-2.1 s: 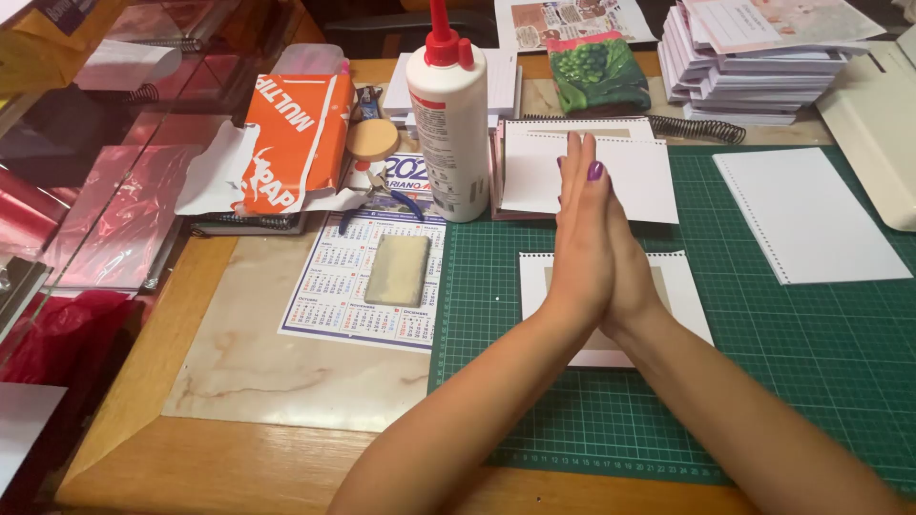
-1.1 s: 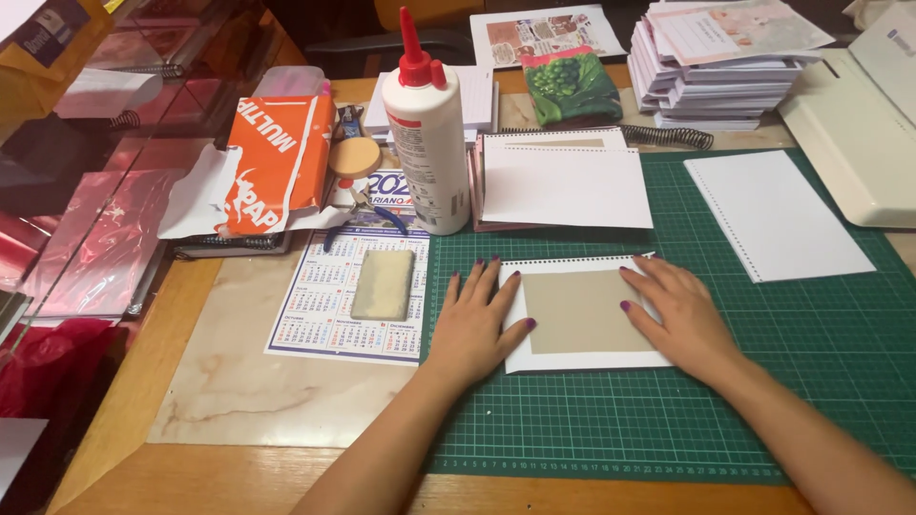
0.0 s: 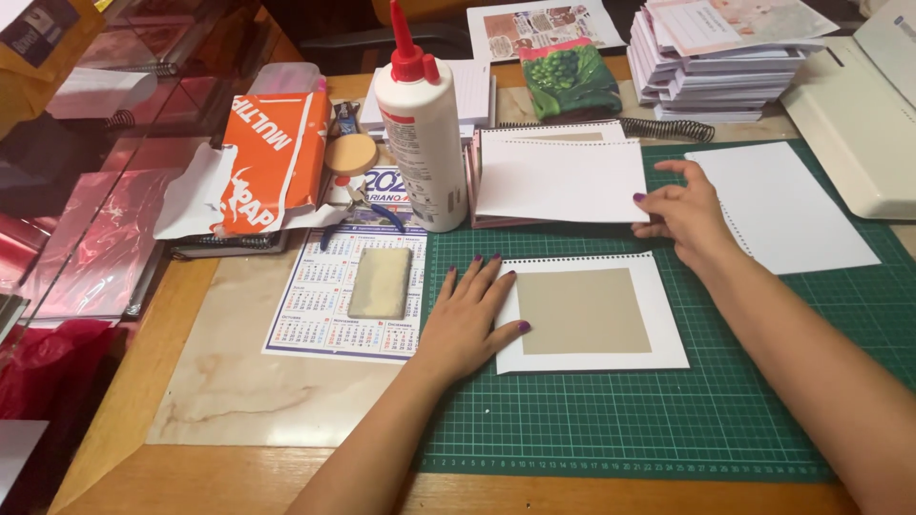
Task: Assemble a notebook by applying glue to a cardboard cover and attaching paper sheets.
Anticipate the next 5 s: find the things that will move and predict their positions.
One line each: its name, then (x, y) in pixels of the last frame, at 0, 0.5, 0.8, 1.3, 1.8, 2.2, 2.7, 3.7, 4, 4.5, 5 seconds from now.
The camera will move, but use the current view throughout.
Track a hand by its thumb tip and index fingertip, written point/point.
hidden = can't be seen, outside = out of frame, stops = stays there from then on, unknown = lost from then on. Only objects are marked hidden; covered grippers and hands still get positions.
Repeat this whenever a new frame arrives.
white hole-punched paper sheet: (561, 180) (595, 169) (602, 241) (588, 334) (582, 338) stops
left hand: (527, 324)/(512, 276) (530, 352)/(514, 288) (493, 330)/(489, 281) (512, 359)/(514, 306) (502, 352)/(511, 311) stops
right hand: (635, 198)/(657, 170) (674, 198)/(694, 173) (695, 273)/(700, 247) (691, 357)/(682, 344) (661, 373)/(642, 323) stops

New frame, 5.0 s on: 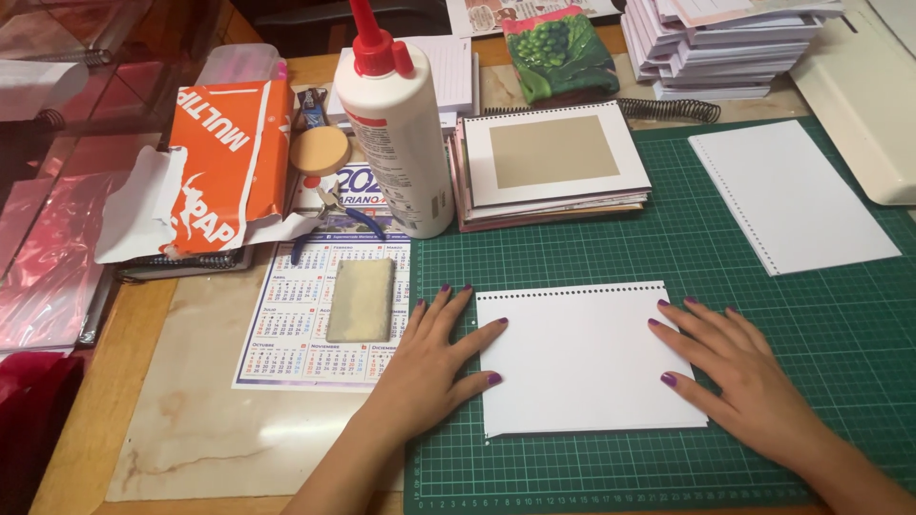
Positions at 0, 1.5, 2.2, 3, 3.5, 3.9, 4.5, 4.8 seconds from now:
white glue bottle with red nozzle: (398, 137) (398, 137) (398, 137) (395, 134) (414, 154) (460, 193) (588, 202) (672, 185)
white hole-punched paper sheet: (584, 356) (589, 353) (574, 193) (558, 196) (545, 178) (532, 172) stops
left hand: (496, 376)/(503, 323) (498, 375)/(504, 322) (477, 335)/(490, 313) (439, 150)/(332, 83) (443, 191)/(380, 135) (496, 216)/(517, 217) (565, 218)/(608, 195) (656, 322)/(615, 193)
right hand: (672, 379)/(650, 325) (665, 322)/(654, 251) (648, 158)/(670, 104) (546, 231)/(539, 201) (537, 180)/(524, 170) (518, 161)/(482, 190) (608, 137)/(546, 154) (730, 132)/(647, 131)

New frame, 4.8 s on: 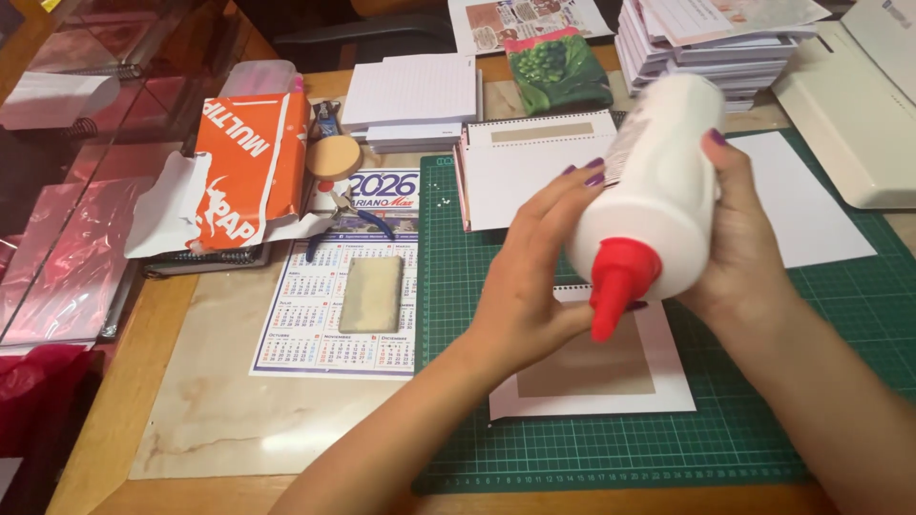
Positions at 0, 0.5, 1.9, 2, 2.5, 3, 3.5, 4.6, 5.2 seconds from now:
white glue bottle with red nozzle: (654, 189) (728, 173) (625, 168) (624, 169) (621, 168) (618, 166) (637, 169) (686, 173) (697, 168)
white-bordered cardboard cover: (590, 359) (589, 347) (591, 388) (591, 389) (591, 389) (590, 387) (588, 388) (591, 387) (584, 380)
left hand: (640, 309)/(600, 193) (602, 408)/(603, 333) (590, 438)/(609, 389) (590, 438)/(609, 389) (590, 439)/(608, 390) (590, 439)/(607, 390) (588, 440)/(607, 391) (588, 440)/(607, 389) (585, 433)/(601, 382)
right hand: (703, 142)/(633, 142) (787, 142)/(735, 128) (618, 177)/(627, 139) (616, 177)/(626, 139) (609, 177)/(622, 137) (605, 176)/(617, 135) (627, 178)/(640, 138) (677, 186)/(687, 141) (690, 181)/(696, 138)

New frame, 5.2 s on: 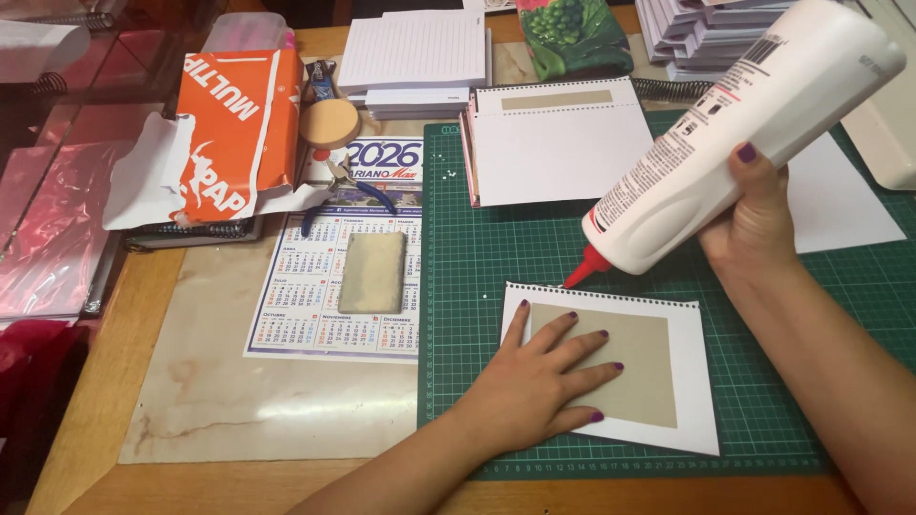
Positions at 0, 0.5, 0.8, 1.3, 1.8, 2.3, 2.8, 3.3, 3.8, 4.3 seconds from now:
white glue bottle with red nozzle: (737, 139) (732, 139) (748, 141) (768, 145) (768, 144) (778, 147) (810, 153) (844, 156) (877, 161) (906, 169)
left hand: (599, 419)/(616, 366) (596, 417)/(614, 363) (596, 416)/(614, 364) (590, 395)/(615, 363) stops
right hand: (734, 153)/(737, 104) (726, 155)/(733, 106) (743, 154)/(747, 107) (763, 158)/(766, 108) (764, 158)/(766, 108) (776, 159)/(782, 106) (808, 165)/(815, 114) (846, 171)/(849, 116) (884, 178)/(888, 117) outside

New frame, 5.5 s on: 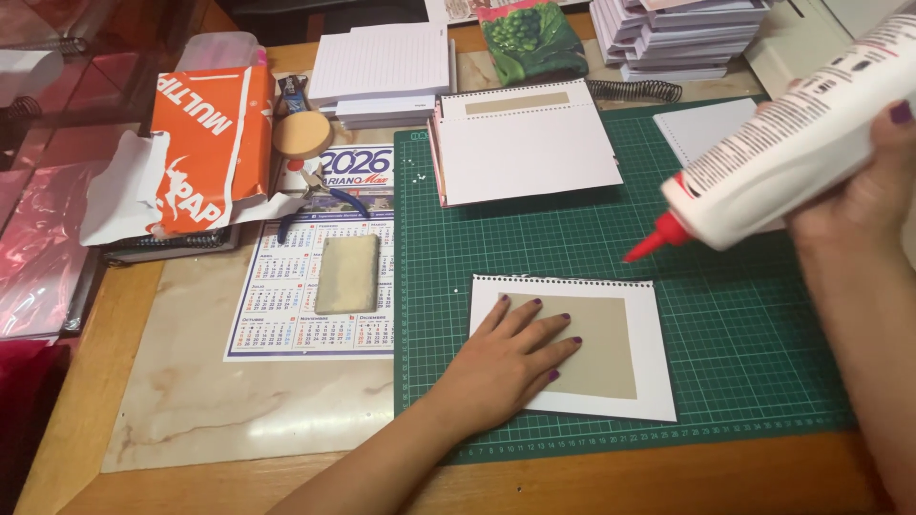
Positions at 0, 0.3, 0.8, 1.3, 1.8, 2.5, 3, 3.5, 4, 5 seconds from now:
white glue bottle with red nozzle: (823, 126) (677, 127) (591, 138) (587, 144) (598, 143) (644, 142) (690, 146) (753, 156) (812, 165) (845, 218)
right hand: (881, 116)/(845, 64) (680, 137)/(684, 91) (584, 145)/(601, 103) (581, 144)/(597, 110) (593, 144)/(608, 108) (639, 132)/(656, 105) (685, 151)/(704, 107) (751, 164)/(769, 118) (818, 174)/(836, 132) (887, 207)/(882, 163)

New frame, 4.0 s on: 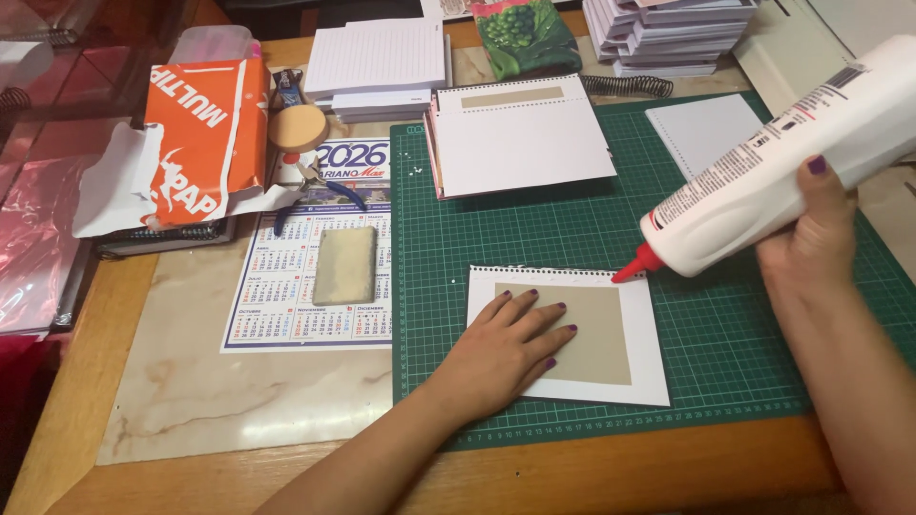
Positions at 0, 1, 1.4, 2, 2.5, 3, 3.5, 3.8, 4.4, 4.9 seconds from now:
white glue bottle with red nozzle: (799, 157) (830, 209) (835, 226) (831, 230) (833, 230) (837, 252) (829, 231) (839, 215) (767, 180) (614, 216)
white-bordered cardboard cover: (561, 333) (560, 334) (560, 335) (561, 332) (560, 334) (560, 335) (559, 335) (550, 312) (555, 294) (552, 297)
left hand: (554, 361)/(571, 331) (554, 362)/(571, 331) (553, 362)/(571, 331) (553, 361)/(572, 330) (553, 362)/(572, 333) (553, 362)/(572, 335) (553, 354)/(569, 329) (548, 333)/(558, 307) (481, 307)/(472, 297) (470, 296)/(441, 295)
right hand: (805, 165)/(820, 126) (870, 197)/(865, 156) (877, 222)/(877, 182) (858, 229)/(848, 181) (863, 236)/(856, 182) (869, 258)/(860, 202) (873, 245)/(845, 182) (893, 220)/(858, 160) (798, 181)/(782, 140) (620, 203)/(628, 179)

